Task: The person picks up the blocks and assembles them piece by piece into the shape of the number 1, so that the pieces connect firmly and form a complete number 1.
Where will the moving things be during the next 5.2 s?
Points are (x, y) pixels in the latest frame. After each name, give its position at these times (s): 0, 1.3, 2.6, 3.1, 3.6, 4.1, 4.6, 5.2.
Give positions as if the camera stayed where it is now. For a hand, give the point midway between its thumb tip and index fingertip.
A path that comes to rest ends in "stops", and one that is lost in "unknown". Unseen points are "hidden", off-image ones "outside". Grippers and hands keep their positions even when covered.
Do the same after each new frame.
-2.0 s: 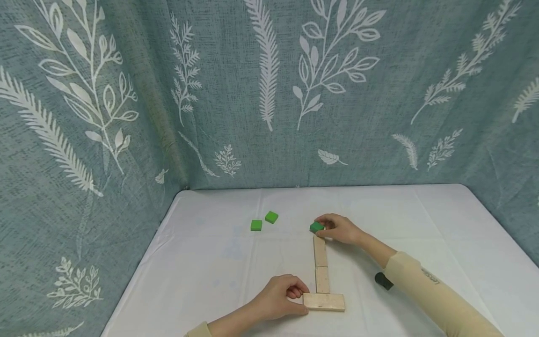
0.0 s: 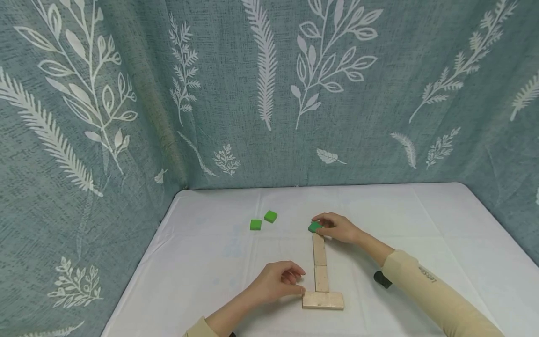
light green square block: (270, 216) (270, 216) (271, 215) (270, 216) (271, 215) (274, 213) (279, 216) (290, 223)
left hand: (293, 279) (272, 221) (262, 211) (262, 213) (262, 213) (264, 212) (270, 214) (279, 221)

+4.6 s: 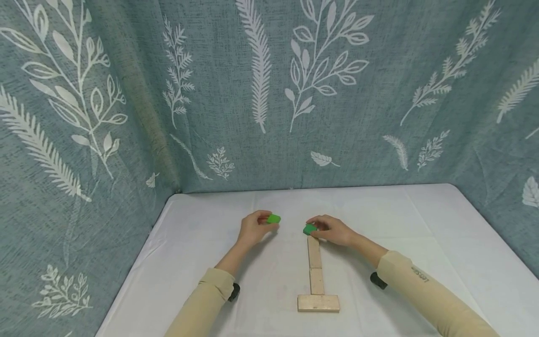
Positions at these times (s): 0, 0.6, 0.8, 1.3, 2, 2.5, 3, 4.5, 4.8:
light green square block: (274, 219) (284, 226) (288, 229) (295, 233) stops
left hand: (264, 218) (274, 224) (279, 227) (286, 231) (290, 232) (290, 231) (289, 231) (282, 221) (278, 218)

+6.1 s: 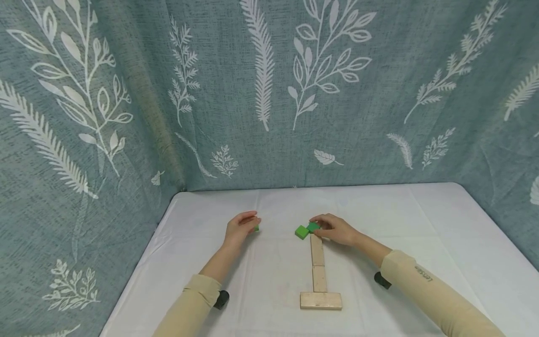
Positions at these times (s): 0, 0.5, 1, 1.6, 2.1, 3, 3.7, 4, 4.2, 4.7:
light green square block: (256, 227) (256, 227) (256, 227) (252, 224) (254, 223) (262, 219) (273, 222) (278, 225) (281, 227) (288, 231)
left hand: (248, 214) (243, 217) (244, 220) (245, 222) (246, 222) (253, 218) (262, 221) (267, 224) (271, 226) (278, 229)

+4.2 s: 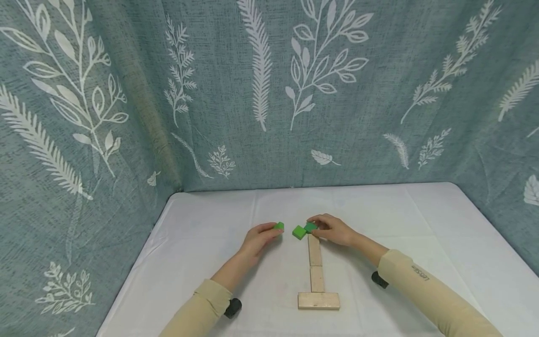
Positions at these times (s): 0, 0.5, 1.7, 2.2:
light green square block: (279, 227) (286, 231) (287, 235) (287, 235)
left hand: (268, 226) (276, 229) stops

